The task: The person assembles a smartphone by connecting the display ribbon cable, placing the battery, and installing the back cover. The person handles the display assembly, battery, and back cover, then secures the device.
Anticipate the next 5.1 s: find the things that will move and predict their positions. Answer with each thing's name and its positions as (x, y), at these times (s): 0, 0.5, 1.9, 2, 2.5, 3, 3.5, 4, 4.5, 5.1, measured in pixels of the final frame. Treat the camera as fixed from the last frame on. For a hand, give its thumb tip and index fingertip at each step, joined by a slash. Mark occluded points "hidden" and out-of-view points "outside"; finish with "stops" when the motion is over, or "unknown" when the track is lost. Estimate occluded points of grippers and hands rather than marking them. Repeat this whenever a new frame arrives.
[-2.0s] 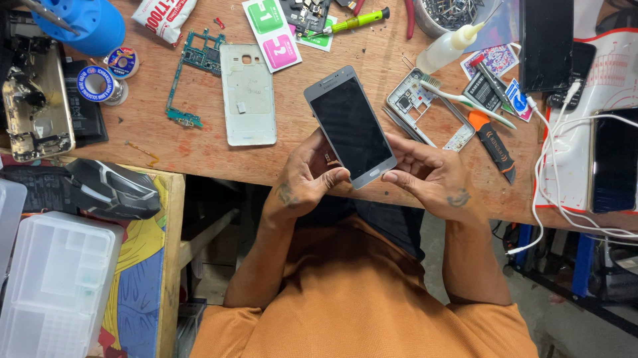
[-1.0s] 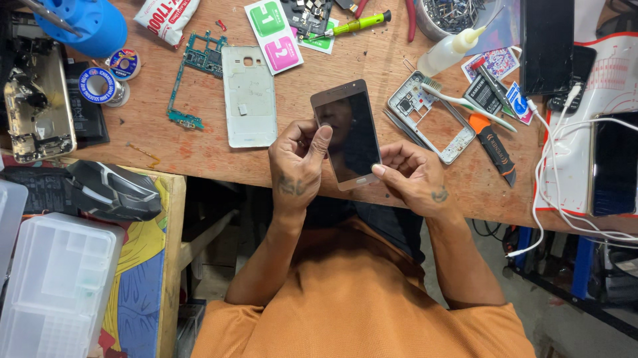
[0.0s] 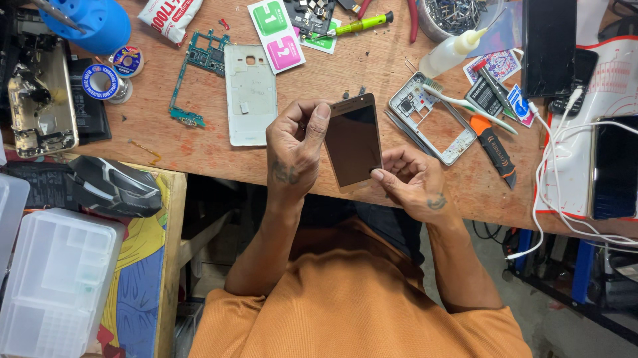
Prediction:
smartphone display assembly: (353, 142) (355, 145) (361, 129) (359, 129) (368, 147) (369, 157) (364, 165) (370, 167) stops
left hand: (326, 107)/(335, 110) (324, 114)/(335, 112) (355, 146)/(358, 140) (352, 145)/(356, 139) (355, 155)/(366, 132) (358, 156)/(365, 142) (364, 143)/(362, 142) (371, 151)/(365, 152) (364, 146)/(365, 148) (365, 140)/(371, 139)
right hand: (374, 173)/(377, 164) (376, 171)/(377, 163) (362, 174)/(373, 165) (357, 182)/(374, 167) (382, 147)/(385, 124) (384, 143)/(384, 131) (376, 154)/(382, 143) (385, 145)/(385, 132) (386, 149)/(386, 135) (392, 137)/(388, 129)

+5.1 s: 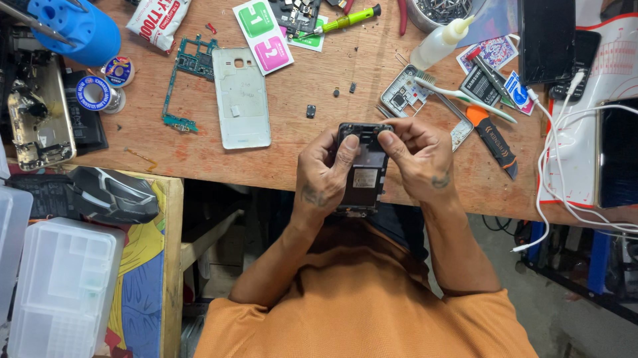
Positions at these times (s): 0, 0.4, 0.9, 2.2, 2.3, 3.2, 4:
smartphone display assembly: (363, 167) (364, 144) (361, 120) (359, 115) (361, 114) (360, 135) (346, 156)
left hand: (355, 139)/(362, 138) (358, 149)/(364, 143) (354, 151)/(358, 142) (354, 132)/(361, 123) (355, 131)/(362, 121) (357, 156)/(357, 126) (335, 135)/(342, 131)
right hand: (383, 135)/(380, 127) (401, 119)/(380, 114) (380, 144)/(379, 135) (367, 282)/(368, 275) (362, 303)/(364, 297) (356, 349)/(366, 351) (368, 169)/(372, 142)

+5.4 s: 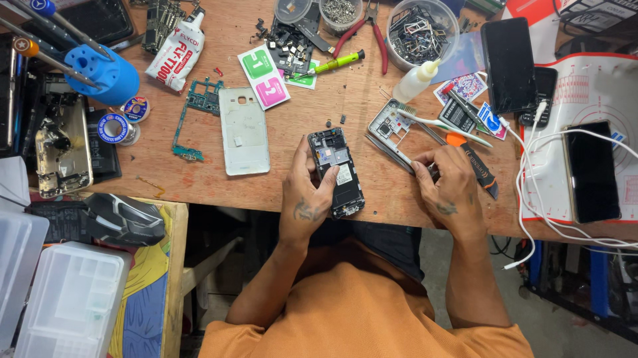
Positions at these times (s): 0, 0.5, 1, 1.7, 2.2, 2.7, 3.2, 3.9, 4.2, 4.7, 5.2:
silver phone midframe: (407, 139) (402, 141) (405, 143) (310, 160) (291, 141) (288, 129) (287, 120) (307, 137) stops
tiny round phone component: (328, 123) (328, 123) (328, 123) (328, 123) (341, 126) (354, 129) (369, 133) hidden hidden hidden hidden
left hand: (335, 166)/(307, 131) (342, 187)/(314, 147) (331, 201)/(313, 172) (295, 166)/(289, 143) (271, 141)/(277, 127) (270, 133)/(276, 117) (270, 127)/(273, 112) (291, 142)/(290, 124) (291, 144)/(292, 127) (293, 145)/(295, 127) (295, 144)/(300, 132)
right hand: (414, 164)/(420, 161) (434, 143)/(439, 142) (429, 149)/(429, 152) (350, 164)/(352, 160) (340, 121)/(325, 121) (341, 118)/(344, 117) (374, 136)/(376, 132) (366, 206)/(359, 202) (367, 210)/(354, 206) (363, 211)/(351, 209) (360, 222)/(353, 210)

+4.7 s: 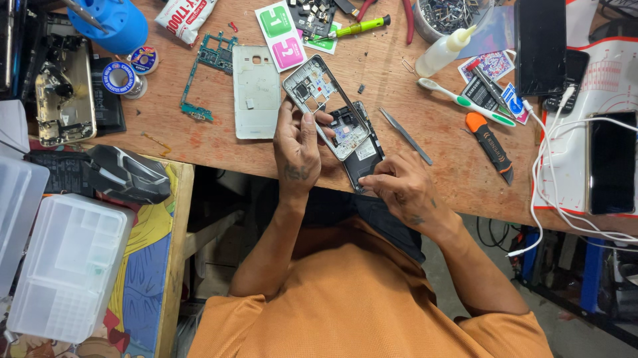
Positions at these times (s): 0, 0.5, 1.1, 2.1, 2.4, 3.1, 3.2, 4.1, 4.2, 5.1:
silver phone midframe: (326, 107) (326, 107) (328, 108) (326, 107) (325, 107) (321, 105) (320, 105) (413, 132) (407, 134) (410, 126)
metal tweezers: (406, 136) (406, 136) (406, 136) (406, 136) (406, 136) (412, 134) (427, 129) (449, 121) stops
left hand: (310, 111)/(312, 92) (311, 109)/(317, 98) (312, 111)/(317, 97) (313, 111)/(319, 100) (310, 112)/(312, 95) (302, 111)/(307, 96) (303, 111)/(309, 96) (341, 148)/(335, 124) (337, 163)/(335, 140) (348, 183)/(330, 149)
right hand: (374, 187)/(363, 183) (370, 198)/(365, 185) (367, 201)/(365, 186) (367, 200)/(363, 188) (369, 199)/(362, 186) (411, 139)/(418, 134) (424, 134)/(430, 131) (429, 135)/(434, 123) (425, 135)/(434, 125) (392, 171)/(394, 136)

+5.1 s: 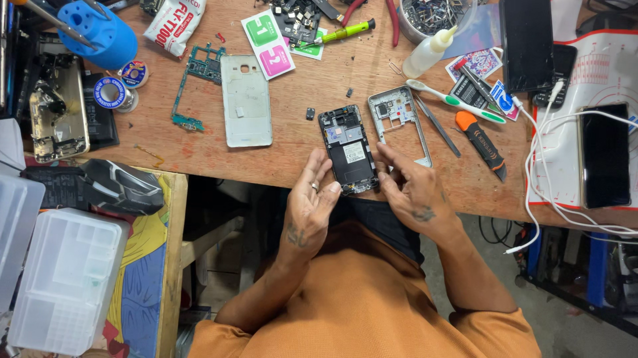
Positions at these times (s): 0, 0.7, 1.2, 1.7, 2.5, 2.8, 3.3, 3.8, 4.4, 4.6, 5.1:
smartphone display assembly: (348, 149) (348, 147) (339, 150) (304, 147) (317, 149) (323, 152) (327, 154) stops
tiny rectangular phone component: (349, 92) (349, 92) (349, 92) (349, 92) (338, 89) (333, 103) (334, 111) stops
left hand: (336, 186)/(318, 152) (332, 181)/(318, 150) (327, 157)/(312, 131) (296, 144)/(292, 125) (315, 143)/(311, 120) (320, 146)/(317, 121) (326, 149)/(322, 121) stops
right hand: (378, 172)/(379, 137) (372, 173)/(378, 143) (372, 175)/(378, 146) (368, 106)/(369, 96) (347, 92)/(343, 88) (337, 113)/(331, 97) (340, 116)/(337, 109) (332, 117)/(332, 108) (339, 117)/(335, 109) stops

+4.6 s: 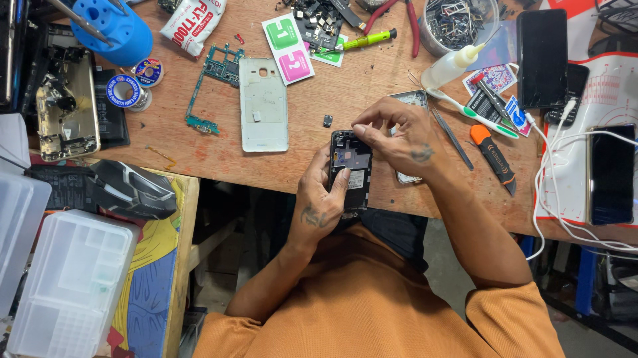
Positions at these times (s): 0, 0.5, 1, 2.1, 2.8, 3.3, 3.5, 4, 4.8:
smartphone display assembly: (350, 173) (349, 173) (350, 174) (330, 158) (295, 153) (303, 153) (312, 154) (332, 154) (333, 152)
silver phone midframe: (412, 137) (412, 137) (412, 137) (409, 138) (397, 138) stops
small square phone component: (327, 120) (327, 120) (327, 120) (327, 120) (327, 120) (332, 128) (372, 117) (395, 105) (382, 112)
left hand: (350, 169)/(345, 139) (348, 168)/(345, 138) (350, 170)/(345, 139) (329, 153)/(320, 128) (291, 148)/(274, 121) (300, 149)/(283, 123) (310, 150)/(294, 123) (332, 149)/(319, 123) (332, 147)/(319, 121)
right hand: (357, 133)/(358, 126) (360, 133)/(355, 127) (359, 134)/(355, 127) (434, 148)/(440, 146) (340, 129)/(344, 117) (333, 134)/(337, 129) (376, 122)/(380, 117) (399, 108)/(395, 99) (391, 116)/(391, 109)

